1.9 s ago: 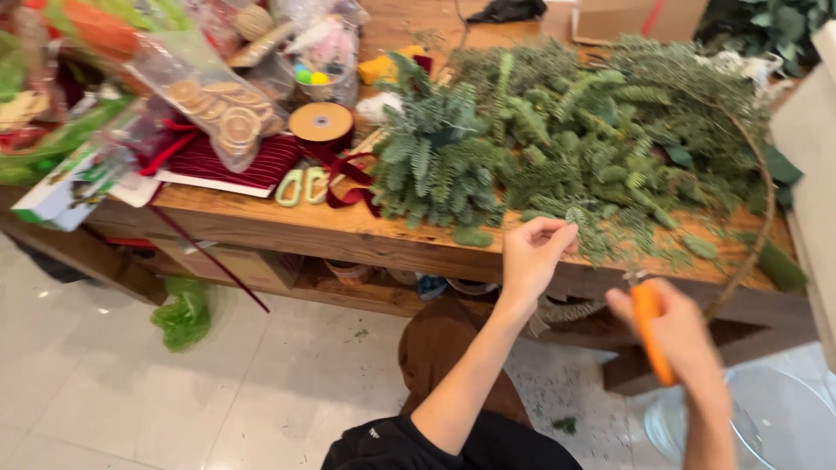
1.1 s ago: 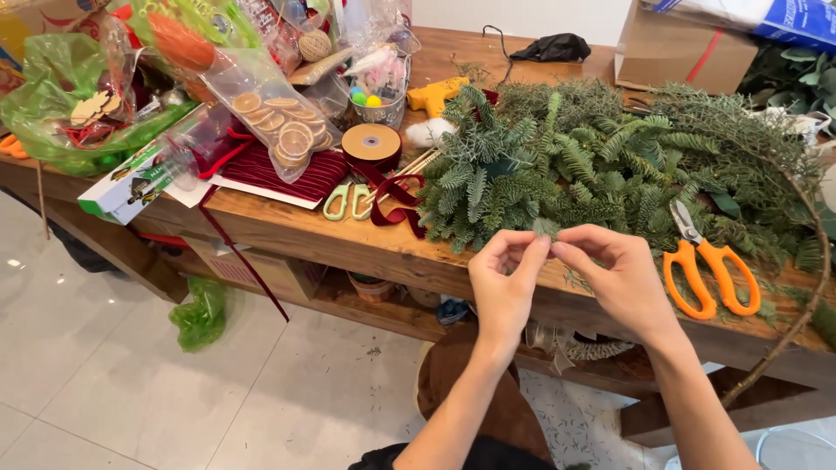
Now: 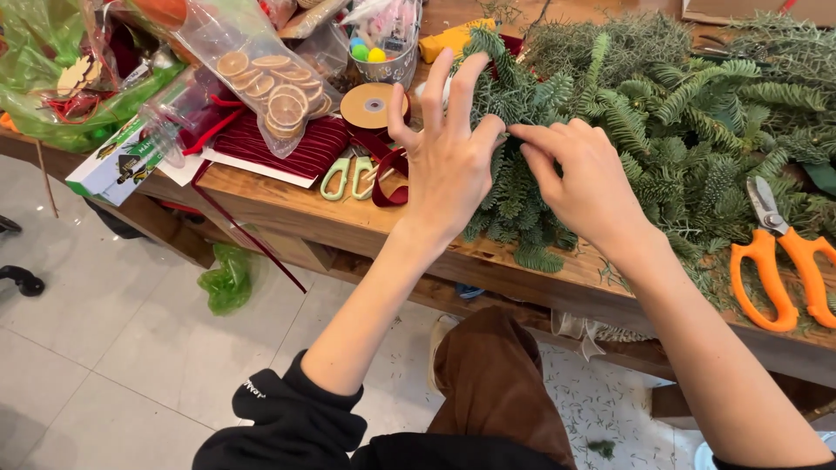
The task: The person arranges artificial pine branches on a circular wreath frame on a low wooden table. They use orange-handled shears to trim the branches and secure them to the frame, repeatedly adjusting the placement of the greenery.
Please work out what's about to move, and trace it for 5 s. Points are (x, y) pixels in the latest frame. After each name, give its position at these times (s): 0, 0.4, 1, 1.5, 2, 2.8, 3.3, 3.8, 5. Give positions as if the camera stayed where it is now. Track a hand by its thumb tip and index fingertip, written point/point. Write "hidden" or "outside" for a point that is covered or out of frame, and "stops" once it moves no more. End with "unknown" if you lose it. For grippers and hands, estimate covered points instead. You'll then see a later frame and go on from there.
left hand: (470, 130)/(485, 144) (464, 127)/(480, 138) (461, 133)/(481, 131) (468, 130)/(485, 133) (483, 116)/(486, 128) (475, 123)/(487, 127) (472, 132)/(486, 129) stops

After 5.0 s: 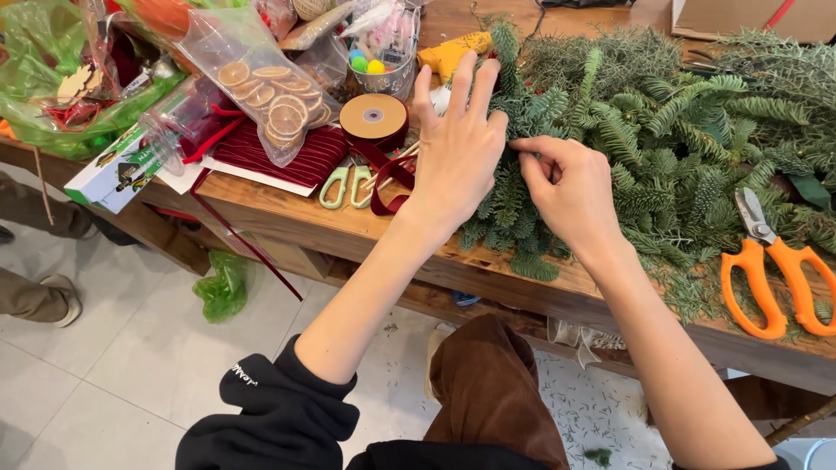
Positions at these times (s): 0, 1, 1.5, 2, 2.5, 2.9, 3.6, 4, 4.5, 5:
orange-handled shears: (771, 260) (771, 260) (771, 260) (751, 264) (756, 260) (803, 268) (783, 282) (755, 264) (795, 271) (795, 275)
small grey-green wispy sprig: (508, 140) (507, 139) (480, 126) hidden hidden hidden hidden hidden hidden hidden
short fir sprig: hidden hidden hidden hidden hidden hidden (704, 187) (692, 182) (701, 169) (705, 183)
left hand: (471, 147)/(486, 138) (472, 156)/(483, 144) (435, 154)/(436, 141) (453, 191)/(448, 185) (644, 234)/(650, 229) (716, 208)/(701, 171) (717, 193)/(707, 178) (704, 193)/(693, 174) (719, 164)/(699, 165) (729, 181)/(704, 178)
right hand: (529, 155)/(509, 150) (526, 157)/(506, 153) (509, 159)/(501, 134) (726, 239)/(740, 216) (728, 281)/(793, 236) (780, 282)/(798, 245) (755, 300)/(775, 256) (726, 280)/(758, 243) (734, 274)/(775, 250) (724, 280)/(765, 261)

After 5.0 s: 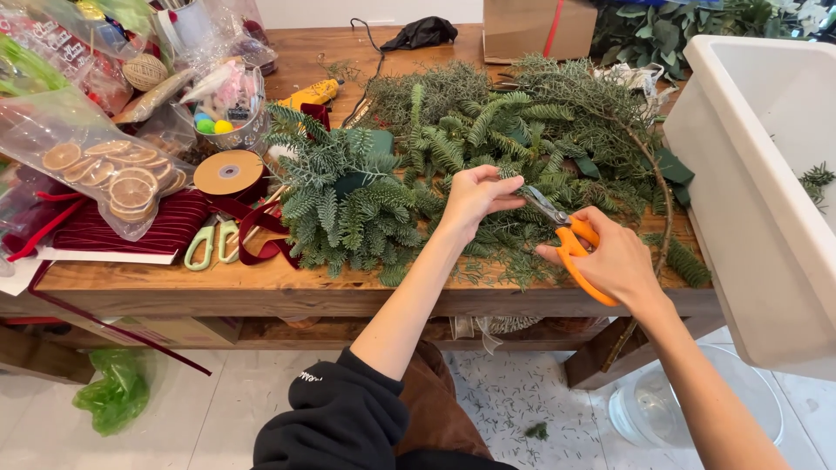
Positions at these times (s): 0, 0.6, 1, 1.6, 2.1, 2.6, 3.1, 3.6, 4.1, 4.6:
orange-handled shears: (573, 239) (574, 240) (574, 241) (575, 241) (575, 244) (578, 241) (590, 243) (586, 241) (585, 239) (588, 224)
left hand: (523, 177)/(510, 178) (524, 181)/(511, 182) (522, 183)/(510, 185) (521, 185)/(509, 181) (519, 185)/(510, 187) (520, 180)/(517, 177) (514, 176)/(512, 171) (527, 174)/(523, 167) (531, 174)/(527, 169) (519, 165)/(509, 167)
right hand: (539, 254)/(565, 232) (535, 255)/(561, 237) (538, 254)/(560, 242) (536, 256)/(564, 242) (545, 256)/(566, 249) (540, 252)/(565, 246) (562, 240)/(574, 252) (557, 233)/(570, 250) (554, 229)/(571, 252) (577, 241)/(589, 210)

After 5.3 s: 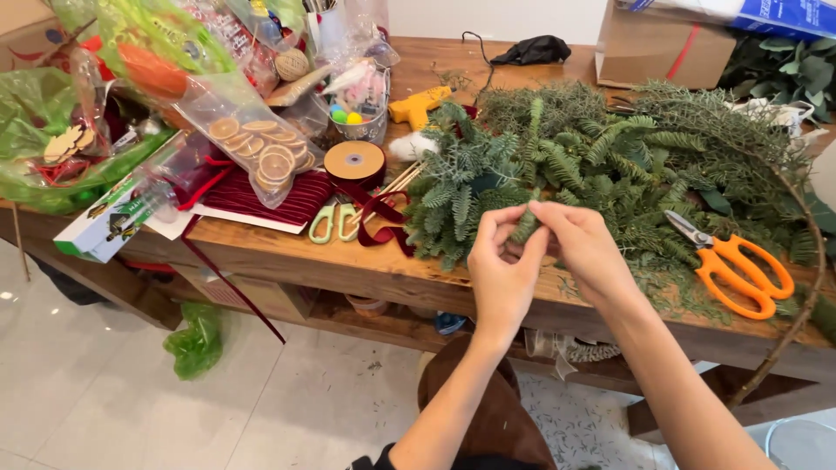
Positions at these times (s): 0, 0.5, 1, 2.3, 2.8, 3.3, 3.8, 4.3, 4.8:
short fir sprig: (526, 223) (495, 187) (495, 186) (482, 185) (485, 182) (484, 181) (486, 180) (488, 176) (488, 172)
left hand: (547, 228)/(528, 213) (379, 212)/(379, 200) (399, 214)/(403, 207) (392, 211)/(394, 205) (413, 158)/(413, 136) (429, 154)/(443, 141) (432, 157)/(445, 144) (439, 165)/(449, 148) (442, 166)/(448, 149)
right hand: (527, 204)/(514, 212) (491, 202)/(504, 189) (480, 190)/(487, 182) (477, 198)/(482, 199) (482, 198)/(484, 201) (479, 194)/(482, 199) (482, 190)/(486, 195) stops

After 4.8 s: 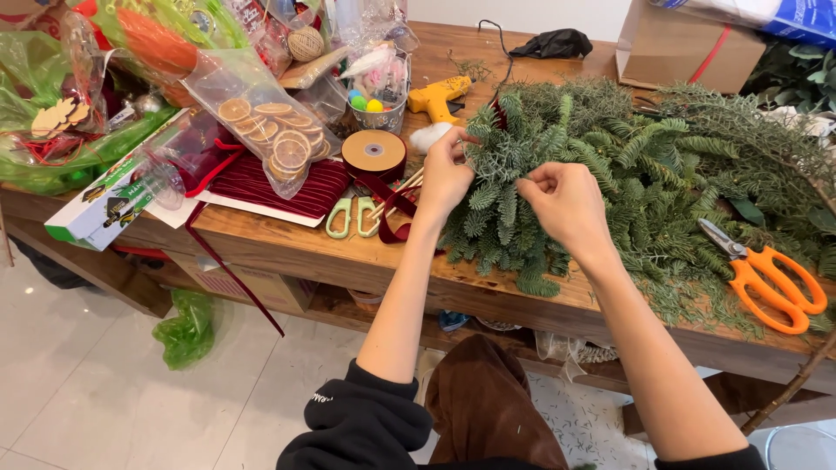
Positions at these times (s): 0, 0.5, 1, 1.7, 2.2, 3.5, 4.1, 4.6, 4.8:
short fir sprig: (526, 175) (528, 185) (526, 187) (531, 184) (537, 194) (533, 189) hidden hidden hidden
left hand: (472, 166)/(480, 148) (472, 167)/(481, 148) (470, 169)/(476, 149) (469, 168)/(476, 148) (470, 168)/(475, 149) (475, 163)/(482, 144) (477, 177)/(488, 165) (737, 154)/(745, 144) (734, 151)/(742, 142)
right hand: (519, 190)/(522, 194) (510, 197)/(528, 198) (508, 202)/(524, 207) (526, 198)/(530, 206) (527, 191)/(532, 186) (517, 187)/(522, 185) (752, 286)/(751, 270) (739, 297)/(746, 250) (751, 291)/(760, 243)

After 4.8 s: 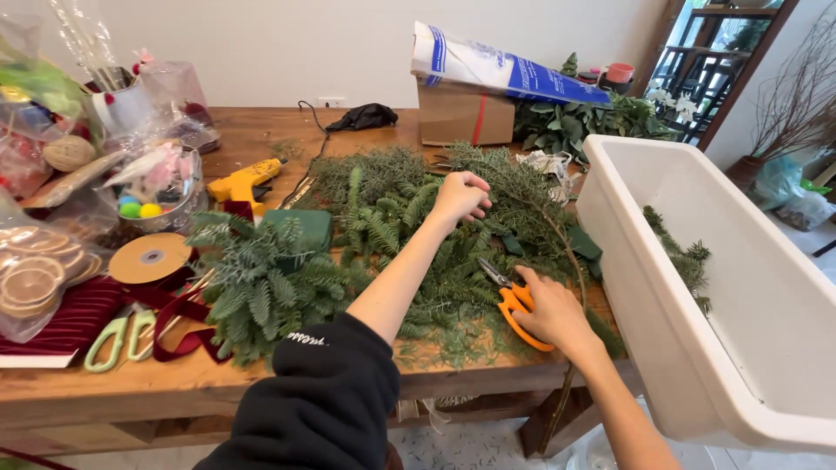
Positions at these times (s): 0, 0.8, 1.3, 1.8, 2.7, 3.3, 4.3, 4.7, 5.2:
orange-handled shears: (517, 304) (562, 229) (515, 210) (506, 211) (498, 263) (473, 325) (466, 343) (461, 345) (450, 346)
thin grey-green wispy sprig: hidden (494, 146) (483, 141) (476, 147) (433, 224) (414, 303) (402, 293) (404, 300) (382, 286)
left hand: (483, 198)/(488, 189) (511, 152)/(486, 155) (495, 140)/(489, 139) (485, 145)/(479, 149) (458, 226)/(448, 226) (406, 301)/(404, 293) (404, 296)/(402, 292) (407, 300)/(405, 295) (383, 281)/(385, 277)
right hand: (519, 314)/(518, 270) (548, 235)/(557, 221) (521, 181)/(492, 206) (514, 184)/(484, 209) (465, 262)/(480, 246) (439, 326)/(459, 298) (478, 358)/(463, 317) (478, 359)/(459, 316) (465, 358)/(454, 319)

